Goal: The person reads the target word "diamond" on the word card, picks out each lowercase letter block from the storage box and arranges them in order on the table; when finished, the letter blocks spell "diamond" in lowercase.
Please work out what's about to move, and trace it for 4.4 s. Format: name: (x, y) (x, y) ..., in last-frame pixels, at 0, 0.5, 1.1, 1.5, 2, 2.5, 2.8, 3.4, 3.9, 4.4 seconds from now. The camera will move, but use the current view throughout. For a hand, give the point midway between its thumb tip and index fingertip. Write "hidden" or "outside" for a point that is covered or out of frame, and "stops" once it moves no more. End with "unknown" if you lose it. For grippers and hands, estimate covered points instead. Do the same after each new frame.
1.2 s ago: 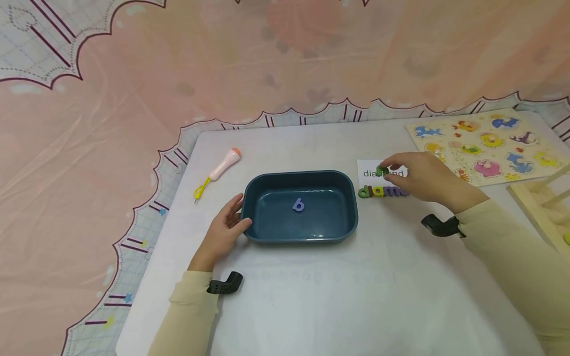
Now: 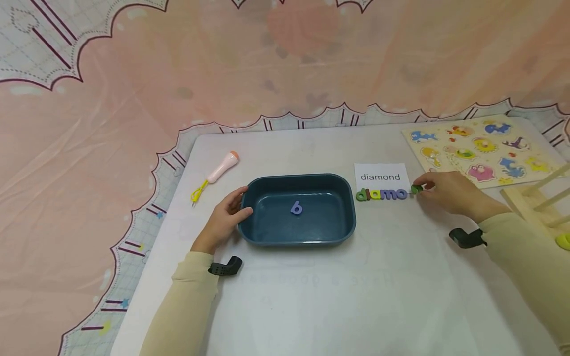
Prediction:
right hand: (409, 190) (406, 192) (405, 193) (403, 194) (402, 194) (401, 194) (406, 182) (369, 177) (321, 194) (298, 205)

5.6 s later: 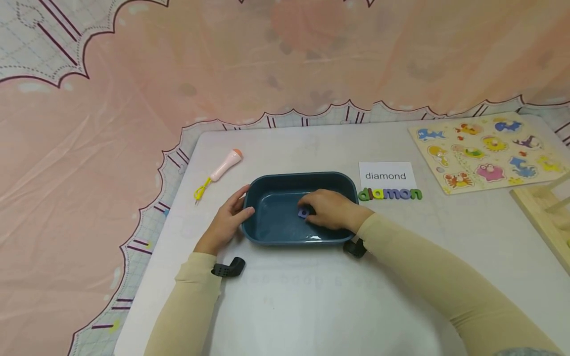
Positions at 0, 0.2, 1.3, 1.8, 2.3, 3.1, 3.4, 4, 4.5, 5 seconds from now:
purple letter d block: (304, 212) (304, 214) (307, 209) (304, 208) (300, 214) (303, 217) (306, 207) (382, 183) (422, 186) (429, 190)
right hand: (296, 213) (296, 214) (297, 208) (297, 209) (294, 214) (295, 216) (301, 205) (375, 183) (416, 187) (423, 190)

